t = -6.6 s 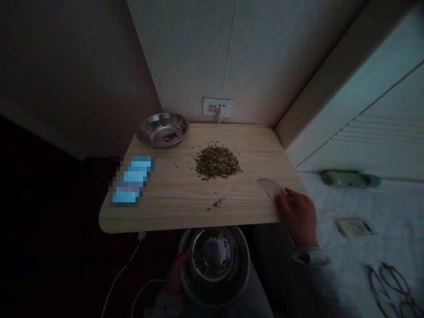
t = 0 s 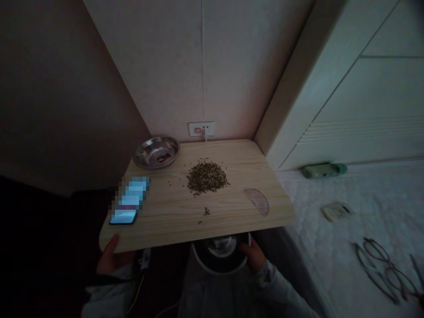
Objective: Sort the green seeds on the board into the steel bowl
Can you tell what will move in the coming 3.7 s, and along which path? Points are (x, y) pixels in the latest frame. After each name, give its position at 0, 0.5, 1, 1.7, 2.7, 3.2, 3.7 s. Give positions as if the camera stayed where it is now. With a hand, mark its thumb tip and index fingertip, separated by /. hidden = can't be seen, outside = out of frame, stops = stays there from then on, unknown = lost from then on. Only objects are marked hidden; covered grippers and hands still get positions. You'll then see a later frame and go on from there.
steel bowl holding green seeds: (221, 250) (218, 251) (215, 252) (214, 248) hidden hidden (211, 260)
left hand: (123, 234)/(131, 229) (120, 237)/(125, 235) (108, 255)/(119, 250) (194, 245)/(194, 237) unknown

